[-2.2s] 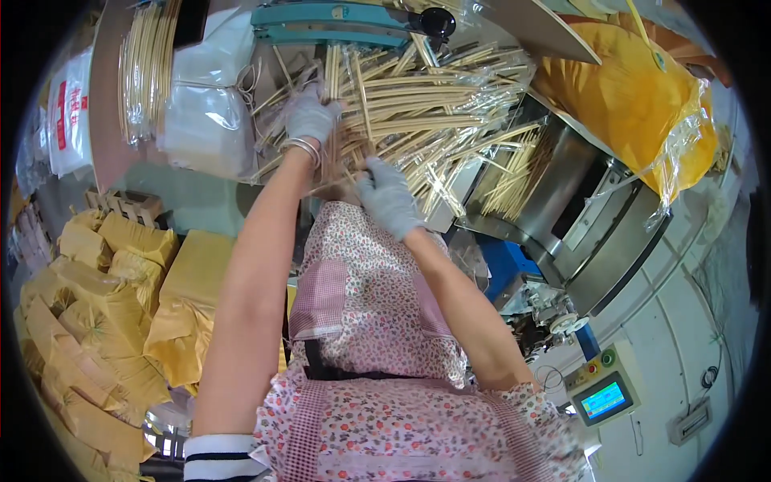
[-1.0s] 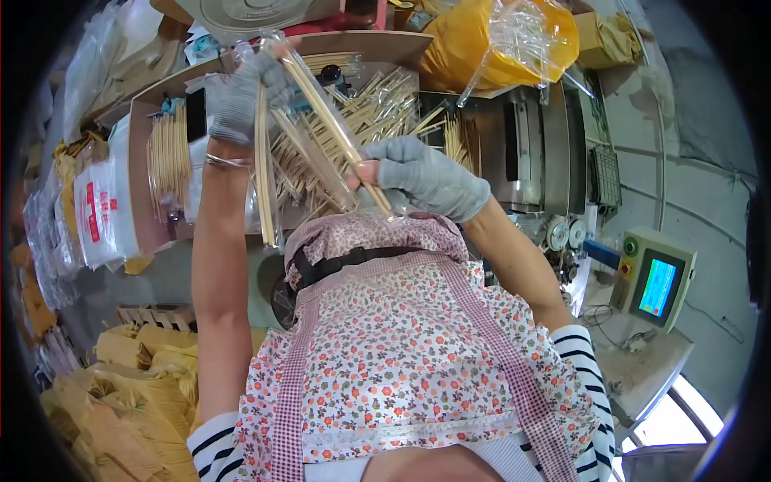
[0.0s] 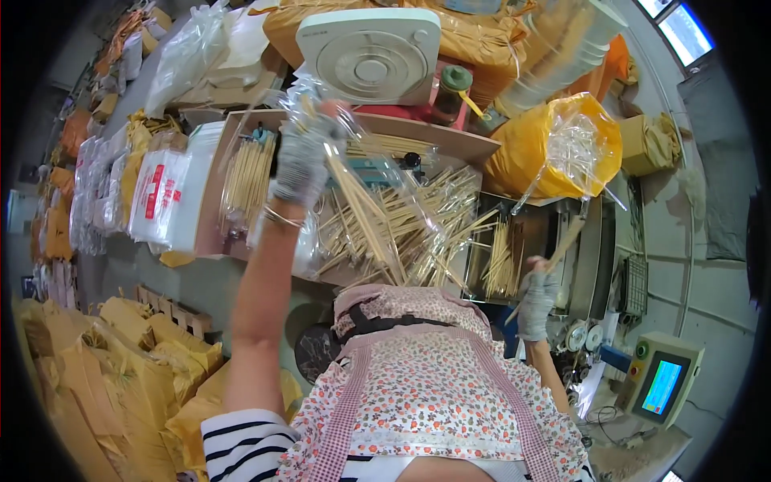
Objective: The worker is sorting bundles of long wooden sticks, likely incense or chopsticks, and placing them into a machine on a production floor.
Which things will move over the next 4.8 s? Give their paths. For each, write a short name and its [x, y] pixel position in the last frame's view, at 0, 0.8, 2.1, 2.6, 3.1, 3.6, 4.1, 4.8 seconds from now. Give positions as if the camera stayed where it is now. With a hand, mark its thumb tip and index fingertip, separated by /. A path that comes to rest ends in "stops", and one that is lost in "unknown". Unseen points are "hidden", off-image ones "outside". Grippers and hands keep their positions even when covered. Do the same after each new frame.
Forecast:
bunch of chopsticks in clear sleeves: [359, 199] [393, 193] [462, 199] [476, 204] [476, 213] [449, 201] [506, 168] [584, 163]
few bare wooden chopsticks: [552, 259] [515, 208] [606, 170] [596, 173] [616, 179] [619, 196] [630, 232] [583, 265]
left hand: [332, 113]/[338, 113] [390, 147]/[392, 153] [440, 196]/[447, 211] [480, 202]/[484, 210] [477, 228]/[475, 235] [453, 216]/[449, 227] [534, 175]/[530, 184] [570, 115]/[562, 114]
right hand: [534, 266]/[524, 263] [483, 234]/[485, 238] [598, 151]/[584, 147] [588, 151]/[574, 146] [628, 156]/[616, 154] [638, 178]/[628, 175] [635, 211]/[624, 205] [588, 256]/[576, 247]

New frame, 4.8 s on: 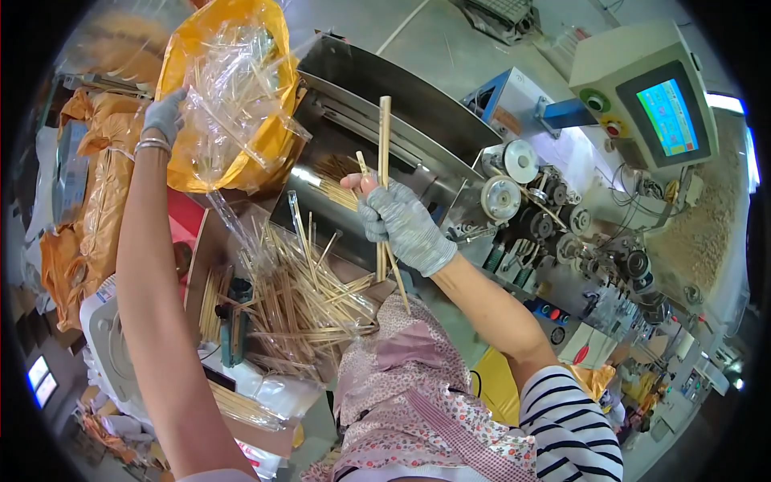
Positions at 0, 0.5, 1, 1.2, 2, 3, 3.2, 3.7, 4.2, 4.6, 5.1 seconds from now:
few bare wooden chopsticks: [384, 193] [340, 185] [342, 171] [373, 152] hidden hidden hidden hidden hidden hidden hidden
pair of wooden chopsticks: hidden hidden hidden hidden [301, 240] [238, 392] [251, 407] [200, 340] [263, 440] [274, 422] [287, 392]
empty clear plastic sleeves: hidden hidden hidden hidden hidden hidden hidden [302, 433] [260, 427] [288, 425] [283, 410]
left hand: [184, 83]/[182, 96] [176, 94]/[162, 101] [113, 276]/[104, 262] [222, 355]/[217, 349] [311, 333]/[314, 330] [271, 403]/[282, 399] [289, 412]/[298, 408] [310, 438]/[322, 436] [293, 427]/[284, 419] [299, 421]/[299, 414] [279, 408]/[283, 399]
right hand: [370, 182]/[349, 190] [336, 187]/[324, 181] [334, 177]/[329, 176] [362, 163]/[360, 161] [314, 264]/[321, 260] [270, 391]/[274, 380] [225, 415]/[230, 403] [135, 302]/[133, 298] [223, 432]/[206, 420] [234, 422]/[226, 408] [236, 368]/[236, 366]

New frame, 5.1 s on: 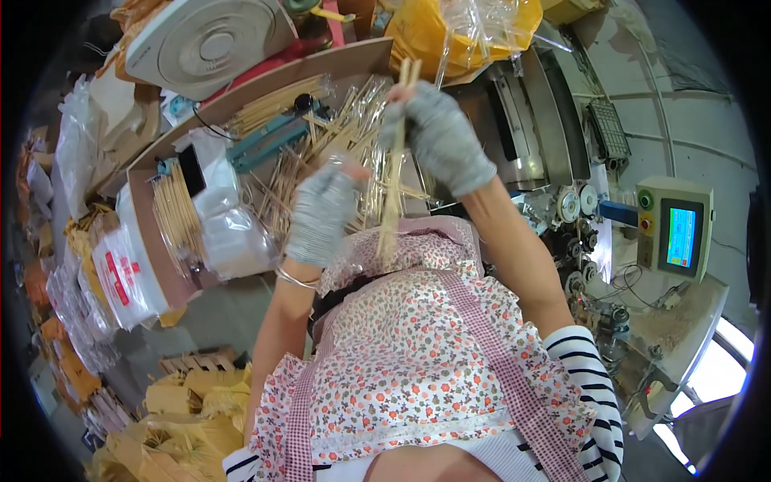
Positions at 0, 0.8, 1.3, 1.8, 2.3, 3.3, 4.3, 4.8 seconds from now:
pair of wooden chopsticks: [398, 157] [321, 175] [405, 161] [364, 179] [341, 184] hidden hidden hidden
empty clear plastic sleeves: [343, 181] [283, 231] [361, 218] [343, 218] [325, 220] [303, 244] [286, 218] [336, 240]
wrapped pair of chopsticks: hidden [348, 222] [378, 181] [346, 190] [328, 198] hidden hidden hidden
wrapped pair of chopsticks: hidden hidden hidden hidden hidden hidden [288, 186] [344, 169]
left hand: [348, 172]/[358, 172] [289, 221]/[295, 224] [366, 212]/[369, 200] [343, 218]/[344, 203] [323, 216]/[327, 212] [302, 239]/[309, 250] [294, 197]/[306, 197] [336, 244]/[342, 245]
right hand: [412, 88]/[399, 92] [342, 201]/[348, 199] [388, 145]/[394, 149] [353, 151]/[348, 163] [329, 168]/[330, 176] [330, 121]/[329, 129] [318, 199]/[323, 204] [344, 110]/[345, 121]

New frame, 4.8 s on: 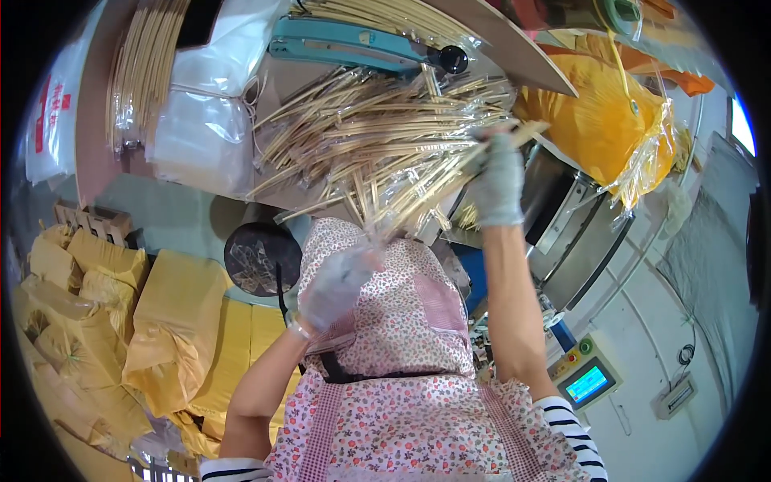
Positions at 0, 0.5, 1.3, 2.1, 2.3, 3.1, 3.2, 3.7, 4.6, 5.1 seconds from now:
empty clear plastic sleeves: [361, 253] [272, 214] [385, 137] [388, 95] [449, 70] [515, 316] [529, 315] [547, 313] [583, 299] [589, 290]
wrapped pair of chopsticks: [434, 187] [372, 125] hidden hidden hidden hidden hidden hidden hidden hidden
bunch of chopsticks in clear sleeves: hidden hidden [418, 187] [473, 232] [483, 232] [550, 316] [556, 317] [569, 328] [601, 309] [629, 271]
handful of bare wooden chopsticks: hidden hidden hidden [478, 312] [497, 317] [631, 314] [632, 305] [631, 307] [644, 295] [636, 266]
left hand: [361, 263]/[363, 262] [280, 186]/[289, 209] [423, 165]/[428, 150] [535, 159]/[510, 149] [542, 175]/[527, 156] [561, 332]/[549, 308] [558, 334]/[552, 314] [564, 336]/[556, 316] [577, 330]/[560, 304] [589, 314]/[566, 297]
right hand: [495, 128]/[481, 136] [405, 125]/[410, 109] [413, 224]/[418, 207] [478, 307]/[492, 297] [470, 308]/[490, 290] [667, 302]/[650, 265] [662, 299]/[647, 256] [651, 300]/[643, 273] [674, 278]/[665, 262] [683, 246]/[680, 224]

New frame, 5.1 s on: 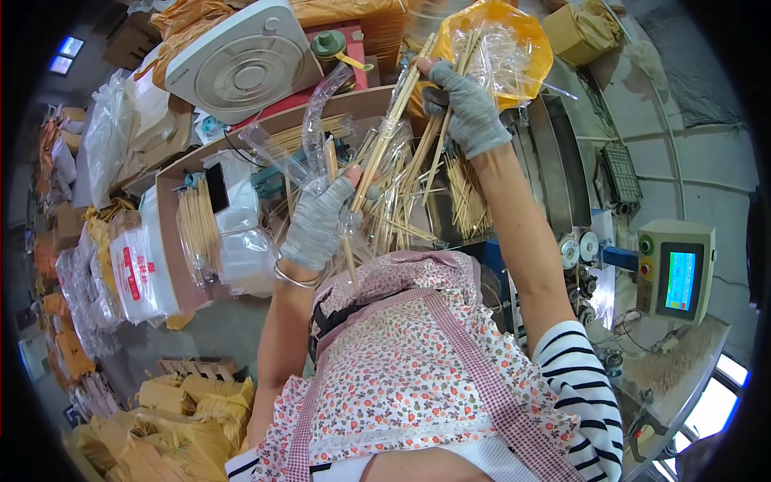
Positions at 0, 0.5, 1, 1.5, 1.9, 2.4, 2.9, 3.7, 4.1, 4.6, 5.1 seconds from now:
empty clear plastic sleeves: [313, 163] [317, 161] [300, 187] [263, 299] [274, 352] [263, 309] [274, 184] [264, 138] [255, 137] [239, 155] [243, 165]
bunch of chopsticks in clear sleeves: [388, 127] [386, 130] [363, 143] [271, 306] [292, 360] [271, 306] [296, 212] [331, 181] [332, 172] [338, 185] [330, 186]
handful of bare wooden chopsticks: [441, 114] [434, 124] [428, 117] [366, 131] [262, 200] [275, 227] [336, 177] [384, 191] [411, 215] [430, 218] [419, 218]
single wooden chopstick: hidden hidden hidden [300, 140] [240, 219] [232, 225] stops
left hand: [355, 169]/[372, 180] [359, 169]/[374, 180] [336, 207]/[341, 214] [271, 293]/[277, 291] [275, 345]/[282, 342] [272, 296]/[277, 293] [294, 193]/[305, 178] [308, 136]/[324, 122] [293, 132]/[313, 133] [269, 145]/[289, 138] [264, 143]/[285, 136]
right hand: [429, 63]/[422, 62] [420, 72]/[419, 74] [395, 83]/[405, 87] [334, 86]/[336, 89] [241, 193]/[246, 197] [253, 226]/[265, 234] [308, 169]/[314, 169] [371, 202]/[367, 194] [392, 219]/[389, 227] [404, 234]/[410, 224] [395, 233]/[401, 233]

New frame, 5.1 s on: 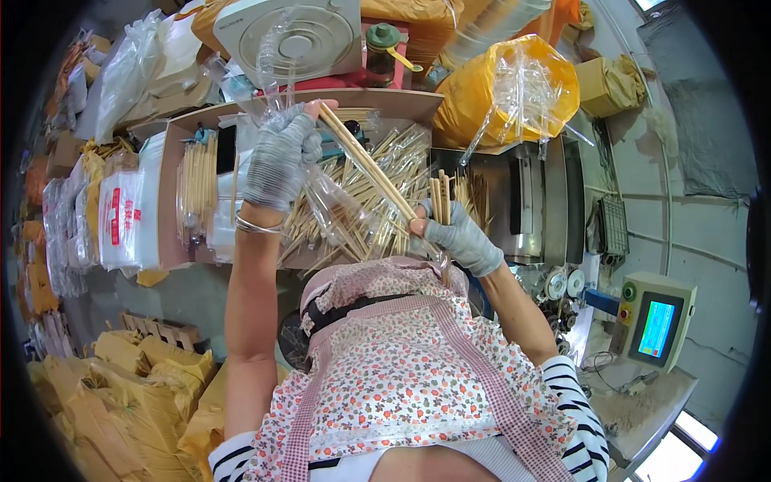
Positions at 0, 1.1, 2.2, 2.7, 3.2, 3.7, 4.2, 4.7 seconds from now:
empty clear plastic sleeves: [287, 120] [301, 133] [225, 172] [192, 207] [207, 362] [251, 315] [281, 241] [329, 233]
bunch of chopsticks in clear sleeves: [367, 165] [365, 204] [294, 188] [281, 215] hidden hidden hidden hidden
handful of bare wooden chopsticks: [441, 217] [375, 167] [386, 206] [371, 214] [281, 196] [287, 213] [586, 85] [498, 213]
left hand: [316, 104]/[335, 105] [334, 131]/[342, 140] [226, 145]/[237, 147] [185, 187]/[188, 183] [204, 356]/[211, 356] [247, 310]/[255, 309] [279, 226]/[287, 231] [335, 223]/[341, 230]
right hand: [417, 225]/[420, 228] [345, 172]/[354, 188] [358, 212]/[354, 221] [361, 237]/[372, 243] [266, 202]/[269, 212] [277, 205]/[280, 212] [588, 48]/[578, 53] [489, 195]/[491, 200]

